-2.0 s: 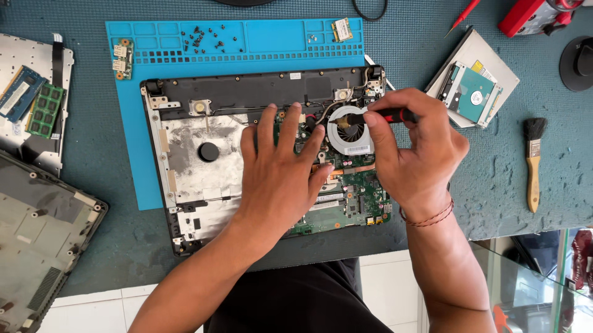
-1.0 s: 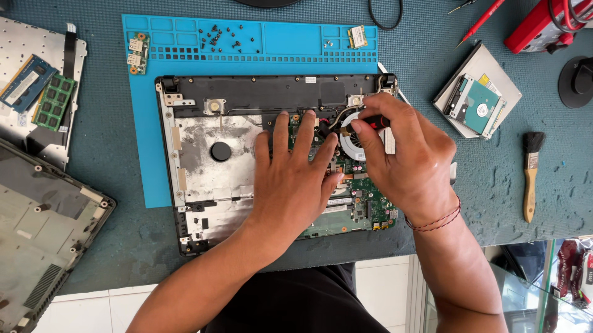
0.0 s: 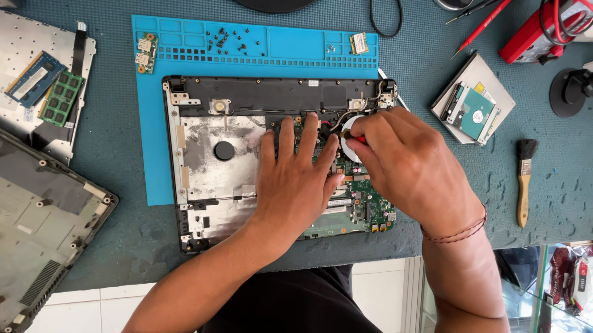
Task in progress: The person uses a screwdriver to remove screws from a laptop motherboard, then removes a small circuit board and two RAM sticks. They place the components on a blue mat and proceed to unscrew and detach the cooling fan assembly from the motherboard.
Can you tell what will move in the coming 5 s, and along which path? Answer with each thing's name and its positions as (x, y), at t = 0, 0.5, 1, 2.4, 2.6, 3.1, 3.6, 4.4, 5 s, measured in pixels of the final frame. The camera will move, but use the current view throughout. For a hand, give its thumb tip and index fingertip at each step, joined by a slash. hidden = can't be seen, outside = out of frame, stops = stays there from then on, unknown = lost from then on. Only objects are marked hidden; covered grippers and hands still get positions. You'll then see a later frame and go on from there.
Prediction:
red and black screwdriver: (356, 137) hidden hidden (365, 132) (361, 132) (363, 131) (371, 125) (364, 131) (367, 131)
right hand: (349, 140)/(361, 137) (377, 142)/(345, 134) (372, 147)/(349, 129) (351, 134)/(370, 122) (362, 130)/(364, 125) (370, 134)/(367, 122) (367, 119)/(381, 113) (372, 135)/(366, 121) (378, 139)/(371, 119)

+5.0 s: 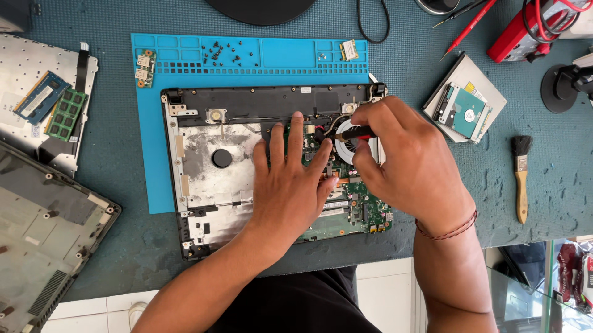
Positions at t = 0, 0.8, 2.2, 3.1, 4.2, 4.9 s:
red and black screwdriver: (356, 133) (360, 132) (398, 155) (396, 166) (413, 143) (430, 172)
left hand: (335, 178)/(327, 141) (335, 178)/(327, 141) (343, 178)/(339, 154) (341, 176)/(348, 180) (292, 63)/(296, 57) (244, 194)/(246, 193)
right hand: (367, 141)/(359, 122) (360, 125)/(370, 124) (422, 146)/(424, 152) (424, 161)/(426, 161) (434, 142)/(435, 147) (434, 187)/(440, 172)

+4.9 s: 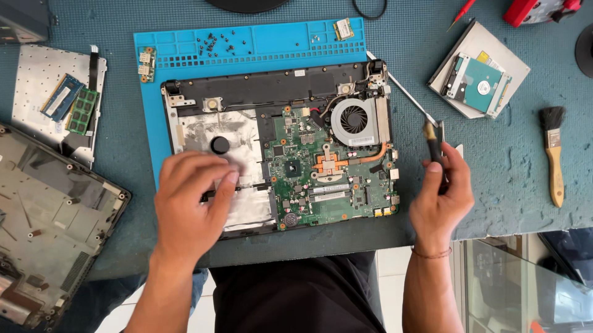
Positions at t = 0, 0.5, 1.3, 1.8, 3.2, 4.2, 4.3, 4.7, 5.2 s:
red and black screwdriver: (434, 148) (412, 147) (408, 147) (404, 135) (404, 135) (404, 135) (404, 135) (404, 135) hidden
grey display cable with black connector: (329, 105) (329, 105) (329, 105) (329, 105) (329, 105) (329, 105) (329, 105) (329, 105) (320, 115)
left hand: (232, 174)/(235, 173) (254, 189)/(271, 181) (261, 130)/(272, 117) (273, 139)/(274, 124) (278, 142)/(271, 146) (281, 141)/(275, 136) (282, 141)/(276, 136) (297, 151)/(283, 133) (302, 163)/(292, 132)
right hand: (438, 164)/(444, 148) (411, 160)/(409, 149) (404, 161)/(413, 152) (369, 158)/(397, 133) (375, 161)/(391, 147) (405, 165)/(403, 159) (398, 159)/(397, 153) (373, 134)/(371, 126) (316, 107)/(311, 102)

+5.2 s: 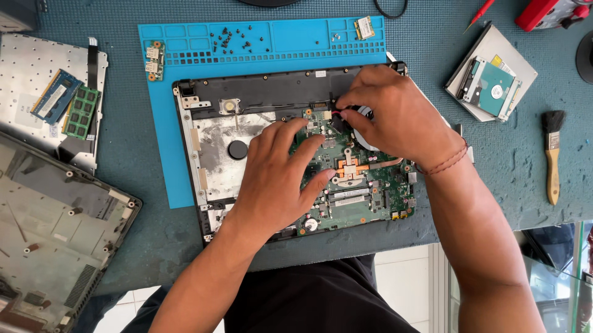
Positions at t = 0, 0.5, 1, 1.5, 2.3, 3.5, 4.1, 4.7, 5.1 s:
grey display cable with black connector: (341, 118) (345, 126) (341, 127) (338, 130) (337, 129) (360, 102) (329, 85) (343, 78) (343, 78)
left hand: (332, 171)/(320, 139) (333, 171)/(322, 138) (332, 171)/(324, 138) (337, 171)/(331, 133) (335, 171)/(330, 132) (333, 166)/(316, 115) (331, 167)/(316, 118) (330, 162)/(314, 117) (333, 159)/(316, 122)
right hand: (344, 112)/(338, 107) (344, 134)/(334, 123) (343, 132)/(339, 130) (337, 125)/(338, 125) (338, 125)/(336, 126) (369, 103)/(371, 95) (343, 91)/(334, 75) (386, 116)/(390, 116) (401, 135)/(405, 133)

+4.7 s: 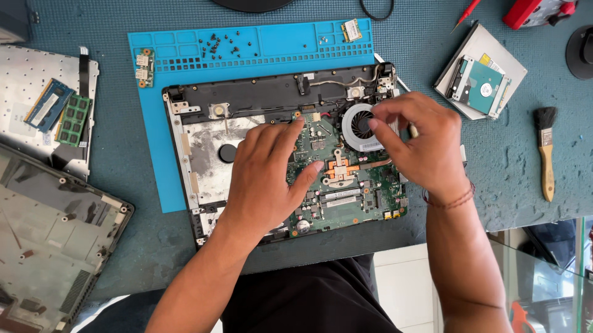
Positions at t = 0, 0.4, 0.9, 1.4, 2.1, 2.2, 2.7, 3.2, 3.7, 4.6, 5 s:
left hand: (318, 163)/(301, 120) (321, 160)/(303, 124) (325, 162)/(311, 126) (329, 172)/(311, 123) (320, 158)/(313, 121) (320, 159)/(312, 121) (317, 160)/(312, 121) (317, 160)/(311, 121) (317, 161)/(312, 123) (309, 128)/(308, 104) (314, 122)/(316, 99)
right hand: (372, 117)/(375, 116) (388, 135)/(392, 133) (323, 118)/(322, 110) (322, 117)/(323, 113) (321, 116)/(324, 114) (321, 116)/(325, 114) (321, 115)/(325, 115) (321, 114)/(325, 115) (320, 115)/(326, 116) (323, 121)/(333, 114) (321, 119)/(331, 114)

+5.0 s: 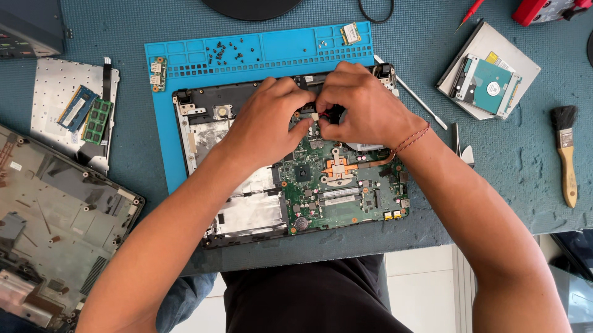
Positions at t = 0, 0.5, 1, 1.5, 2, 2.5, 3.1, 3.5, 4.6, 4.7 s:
left hand: (309, 121)/(312, 99) (310, 118)/(313, 103) (311, 119)/(314, 104) (315, 121)/(305, 92) (310, 120)/(294, 113) (311, 122)/(293, 116) stops

